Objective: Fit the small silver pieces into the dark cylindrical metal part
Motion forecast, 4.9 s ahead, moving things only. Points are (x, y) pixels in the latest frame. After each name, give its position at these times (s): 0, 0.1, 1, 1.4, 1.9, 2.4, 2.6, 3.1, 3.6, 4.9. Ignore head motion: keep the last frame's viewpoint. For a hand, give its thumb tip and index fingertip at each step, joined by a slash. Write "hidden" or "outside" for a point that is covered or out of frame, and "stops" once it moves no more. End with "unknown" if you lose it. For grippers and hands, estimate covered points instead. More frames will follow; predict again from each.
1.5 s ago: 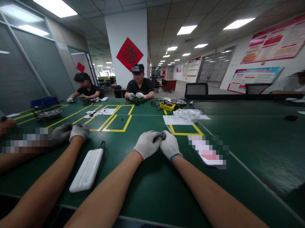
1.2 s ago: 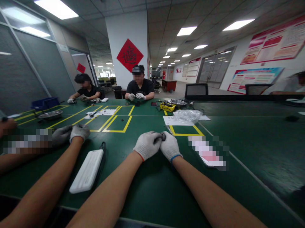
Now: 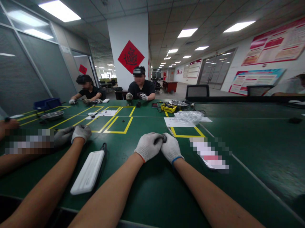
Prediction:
left hand: (160, 140)/(163, 140) (161, 140)/(164, 140) (160, 141)/(163, 141) (161, 141)/(163, 140) (160, 141)/(163, 140) (140, 122)/(148, 124) (136, 120)/(149, 123) (136, 120)/(149, 122) (147, 123)/(156, 129) (159, 135)/(161, 134)
right hand: (160, 140)/(159, 141) (161, 140)/(159, 141) (161, 141)/(159, 141) (161, 140)/(159, 140) (161, 140)/(159, 140) (157, 134)/(159, 138) (157, 134)/(159, 137) (157, 134)/(159, 137) (157, 133)/(160, 138) (164, 131)/(162, 139)

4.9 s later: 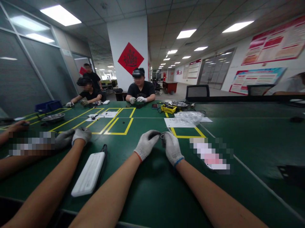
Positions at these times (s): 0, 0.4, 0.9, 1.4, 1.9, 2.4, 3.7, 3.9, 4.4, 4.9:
dark cylindrical metal part: (163, 137) (163, 137) (162, 137) (161, 137) (157, 134) (141, 125) (160, 135) stops
left hand: (159, 136)/(161, 135) (162, 139)/(163, 136) (161, 141)/(163, 135) (162, 142)/(163, 137) (159, 135)/(158, 133) (144, 127)/(142, 123) (159, 137)/(162, 132) (161, 137)/(163, 133) stops
right hand: (164, 132)/(162, 139) (164, 132)/(162, 137) (164, 132)/(162, 136) (163, 132)/(161, 133) (160, 133)/(156, 131) (161, 134)/(161, 133) (159, 139)/(157, 131) stops

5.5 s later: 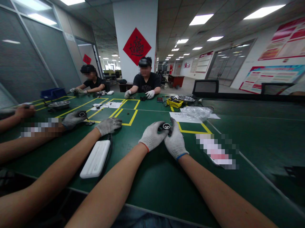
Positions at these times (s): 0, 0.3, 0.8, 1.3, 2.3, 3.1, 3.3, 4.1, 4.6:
dark cylindrical metal part: (166, 127) (165, 128) (149, 117) (143, 125) (144, 109) (144, 105) stops
dark cylindrical metal part: hidden (116, 124) (116, 124) (116, 124) (116, 124) hidden hidden (164, 127) (168, 130)
left hand: (166, 130)/(165, 124) (166, 131)/(166, 126) (149, 120)/(148, 114) (142, 126)/(142, 123) (142, 112)/(142, 111) (125, 123)/(121, 119) (122, 126)/(121, 123) (166, 130)/(164, 125) (151, 132)/(156, 129)
right hand: (164, 131)/(171, 118) (164, 132)/(171, 118) (162, 130)/(167, 121) (163, 129)/(168, 121) (170, 128)/(173, 124) (166, 128)/(168, 123) (165, 128)/(165, 123) (163, 134)/(162, 124) (164, 131)/(164, 130)

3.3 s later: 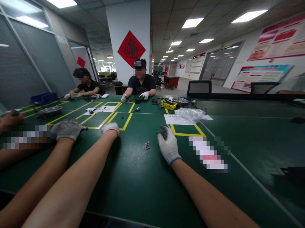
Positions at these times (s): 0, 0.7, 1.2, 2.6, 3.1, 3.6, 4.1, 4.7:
dark cylindrical metal part: hidden (158, 132) (162, 134) (163, 137) (161, 136) stops
left hand: (117, 131)/(116, 128) (159, 135)/(158, 129) (146, 137)/(151, 133) (150, 140)/(152, 141) (149, 141)/(151, 140) (147, 134)/(147, 134) (151, 130)/(152, 128) (157, 134)/(159, 132)
right hand: (159, 133)/(159, 127) (157, 138)/(156, 128) (157, 135)/(158, 134) (165, 131)/(161, 137) (164, 129)/(160, 137) (162, 129)/(158, 137) (154, 134)/(157, 135) (155, 137)/(155, 135)

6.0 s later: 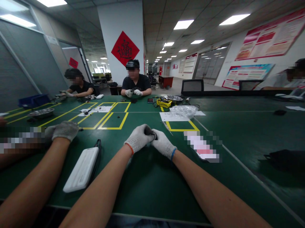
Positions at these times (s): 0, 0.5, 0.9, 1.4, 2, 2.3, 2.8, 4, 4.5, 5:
left hand: (153, 136)/(151, 135) (153, 136)/(151, 134) (153, 135)/(151, 131) (144, 134)/(143, 133) (146, 143)/(147, 142) (146, 140)/(146, 139) (146, 129)/(148, 127) (153, 131)/(154, 132) stops
right hand: (150, 140)/(147, 137) (147, 142)/(144, 136) (147, 141)/(145, 136) (151, 141)/(150, 138) (150, 140)/(150, 138) (150, 140)/(149, 136) (150, 133)/(151, 131) (151, 136)/(150, 131) stops

